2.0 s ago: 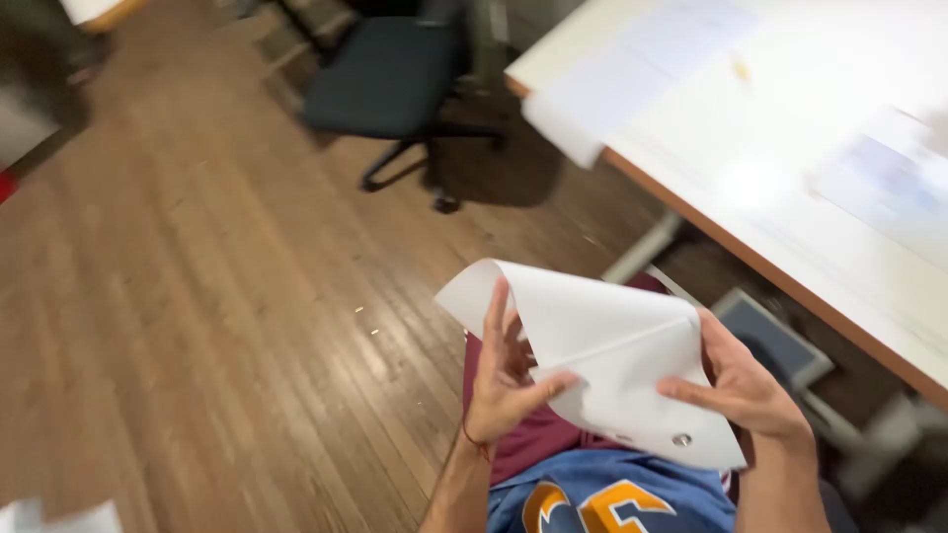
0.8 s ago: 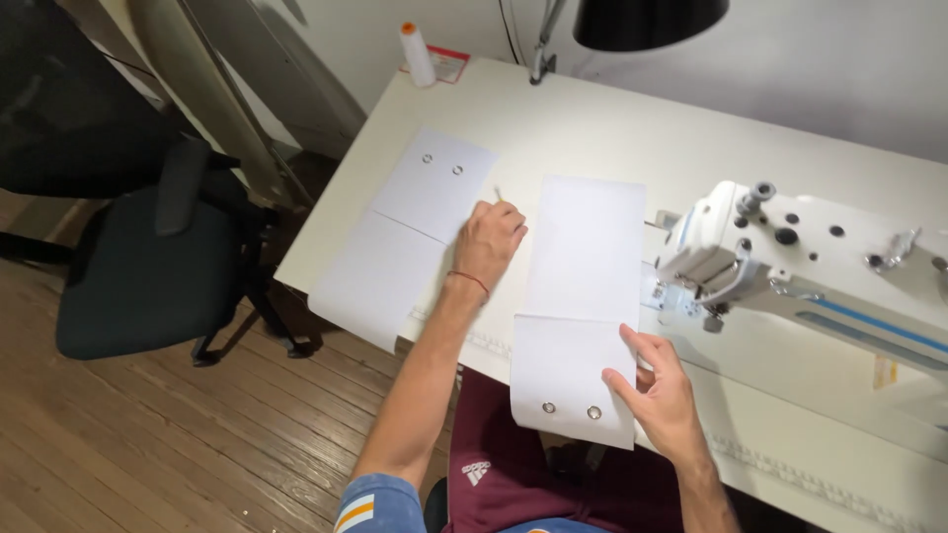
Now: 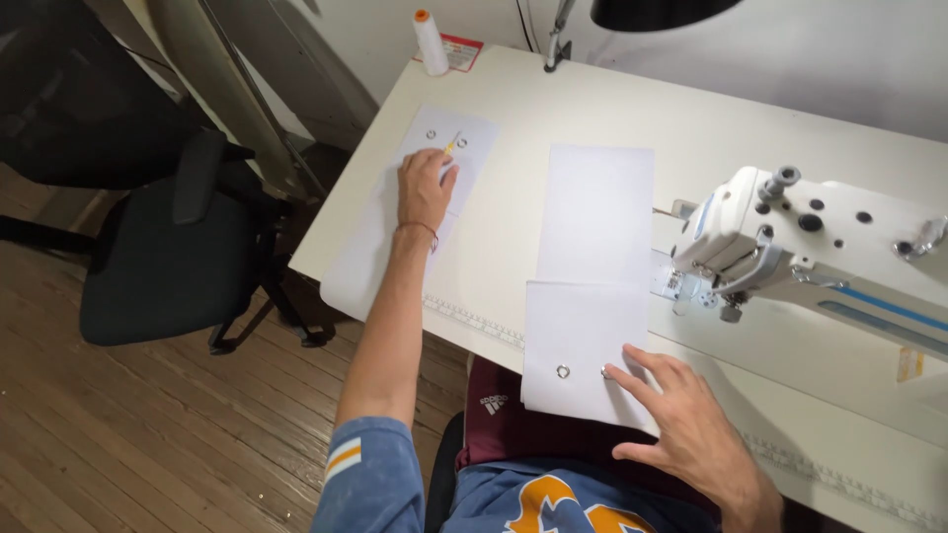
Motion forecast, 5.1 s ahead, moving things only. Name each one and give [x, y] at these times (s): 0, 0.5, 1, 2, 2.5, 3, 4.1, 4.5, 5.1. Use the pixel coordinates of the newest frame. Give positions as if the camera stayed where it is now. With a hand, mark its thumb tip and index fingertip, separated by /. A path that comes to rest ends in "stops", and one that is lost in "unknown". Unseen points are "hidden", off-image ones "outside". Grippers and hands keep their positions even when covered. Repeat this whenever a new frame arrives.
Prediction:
left hand: [456, 169]/[452, 161] [597, 349]/[604, 283] [597, 347]/[615, 288] stops
right hand: [616, 457]/[607, 372] [629, 424]/[652, 379] [626, 415]/[647, 394] [629, 418]/[640, 400] [631, 419]/[643, 402] [634, 413]/[637, 414] [630, 408]/[637, 409] [635, 408]/[635, 408] [669, 347]/[684, 275]

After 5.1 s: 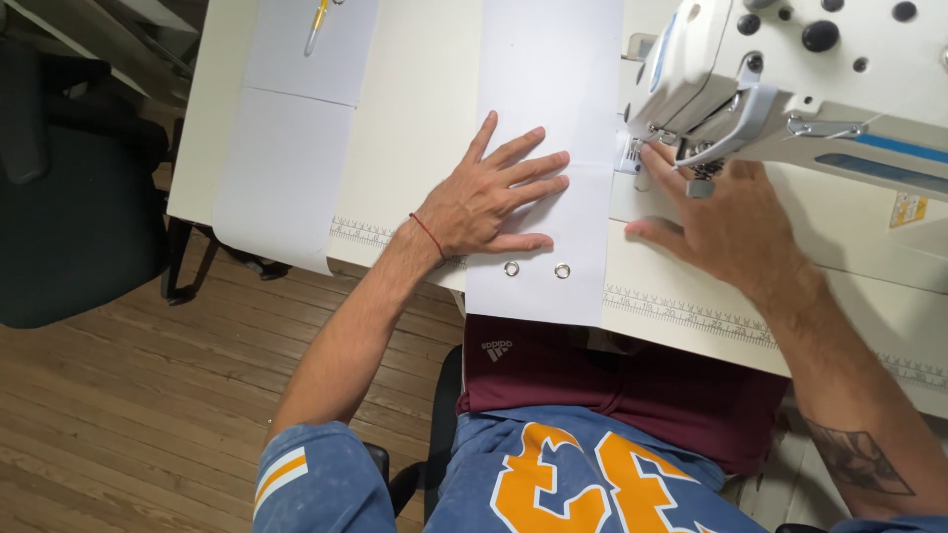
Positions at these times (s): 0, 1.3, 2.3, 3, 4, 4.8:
white fabric panel with two eyelets: [548, 157] [568, 148] [570, 139] stops
left hand: [552, 250]/[568, 180] [566, 238]/[586, 173] [570, 227]/[595, 164] [566, 228]/[591, 166] [566, 221]/[590, 159] [566, 218]/[594, 156]
right hand: [632, 235]/[646, 143] [588, 322]/[598, 292] [647, 152]/[699, 112] [689, 179]/[717, 164] [597, 319]/[594, 301] [596, 318]/[595, 298]

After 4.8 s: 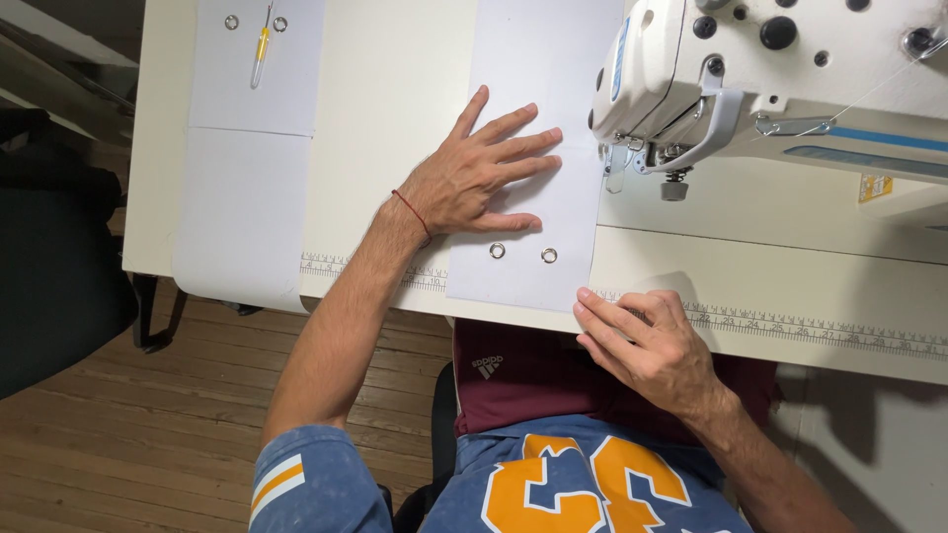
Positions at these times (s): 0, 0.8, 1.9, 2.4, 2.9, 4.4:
left hand: [540, 230]/[559, 163] [540, 227]/[562, 161] [576, 302]/[595, 182] [575, 303]/[594, 183] [574, 310]/[593, 182] [565, 311]/[589, 178]
right hand: [582, 328]/[578, 309] [577, 334]/[579, 308] [584, 341]/[578, 313] [590, 337]/[589, 311] [586, 339]/[580, 310] [890, 284]/[940, 266]

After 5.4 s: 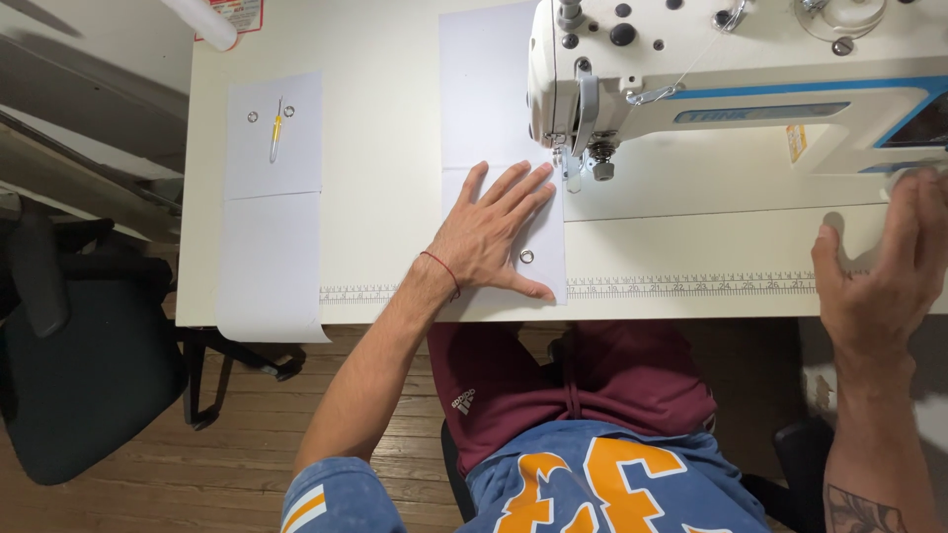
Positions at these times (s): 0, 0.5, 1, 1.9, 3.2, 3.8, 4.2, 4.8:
white fabric panel with two eyelets: [501, 163] [502, 157] [501, 155] [500, 132] [498, 98] [497, 80] stops
left hand: [549, 304]/[551, 184] [558, 295]/[555, 182] [560, 290]/[551, 176] [556, 264]/[549, 152] [548, 224]/[541, 117] [548, 206]/[544, 99] [546, 209]/[559, 124] [546, 203]/[548, 131]
right hand: [842, 217]/[910, 178] [616, 306]/[612, 281] [571, 316]/[562, 290] [568, 291]/[557, 264] [570, 259]/[560, 222] [571, 240]/[560, 205] [569, 239]/[558, 208] [660, 262]/[660, 221]

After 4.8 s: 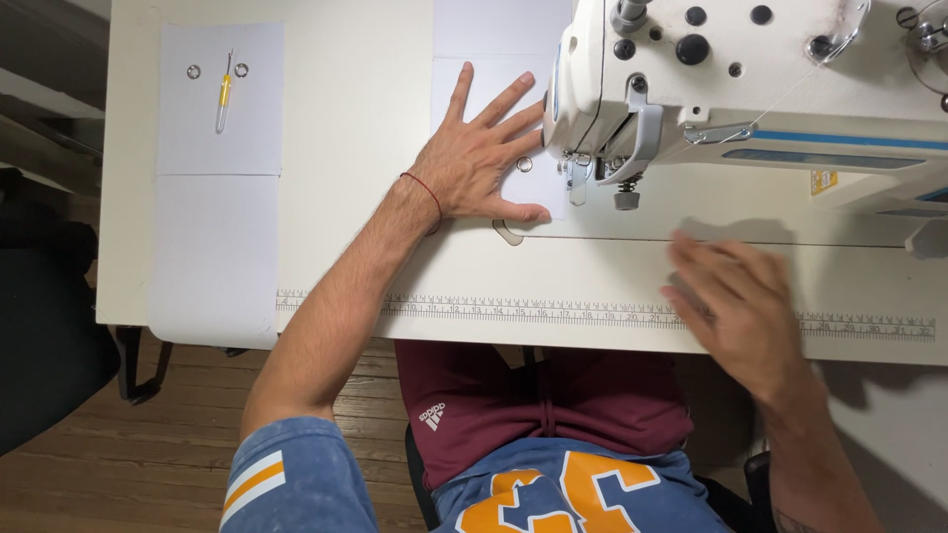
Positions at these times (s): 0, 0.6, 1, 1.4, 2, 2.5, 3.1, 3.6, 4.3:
white fabric panel with two eyelets: [499, 58] [498, 43] [501, 26] [501, 18] [498, 20] [505, 12] [502, 6] [498, 2] [383, 36]
left hand: [548, 218]/[556, 131] [547, 199]/[531, 132] [548, 187]/[565, 90] [548, 177]/[561, 87] [548, 166]/[556, 76] [551, 171]/[565, 79] [499, 54]/outside [484, 43]/outside [375, 97]/[312, 29]
right hand: [665, 293]/[670, 250] [850, 265]/[934, 230] [848, 267]/[935, 232] [848, 265]/[935, 231] [858, 264]/[918, 237] [854, 265]/[876, 245] [823, 296]/[841, 297] [799, 293]/[814, 295] [794, 296]/[813, 294]

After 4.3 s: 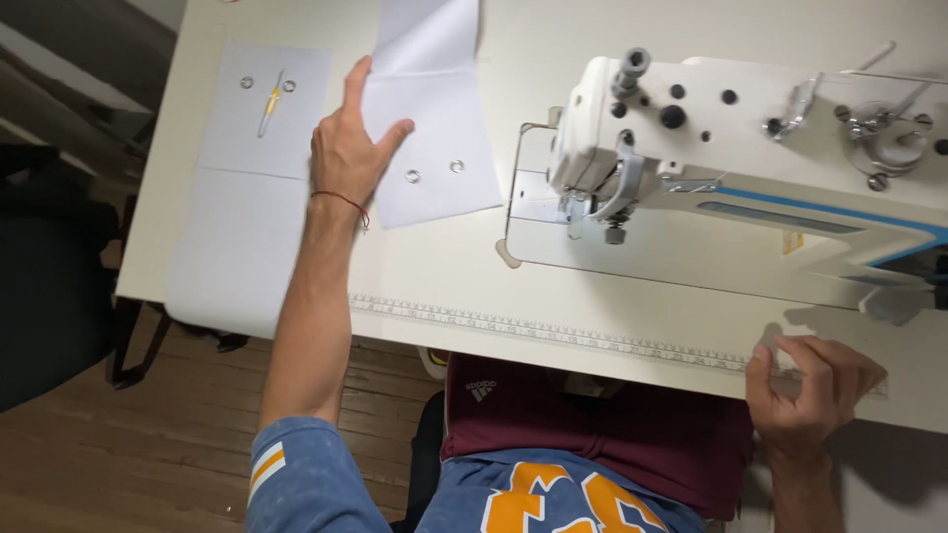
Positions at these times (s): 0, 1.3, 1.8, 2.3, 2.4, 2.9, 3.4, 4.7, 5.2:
white fabric panel with two eyelets: [424, 74] [446, 104] [435, 103] [448, 112] [456, 113] [452, 115] [451, 110] [460, 109] [461, 109]
yellow seam ripper: [271, 104] [608, 288] [579, 300] [570, 263] [569, 263] [558, 254] [560, 262] [549, 255] [546, 253]
left hand: [409, 124]/[363, 60] [517, 256]/[517, 214] [488, 218]/[490, 200] [519, 236]/[511, 226] [519, 229]/[508, 229] [523, 227]/[519, 225] [517, 224]/[514, 221] [523, 218]/[517, 220] [525, 222]/[525, 222]
right hand: [766, 344]/[783, 343] [584, 299]/[572, 293] [574, 304]/[567, 287] [567, 265]/[566, 239] [566, 265]/[567, 240] [548, 260]/[549, 236] stops

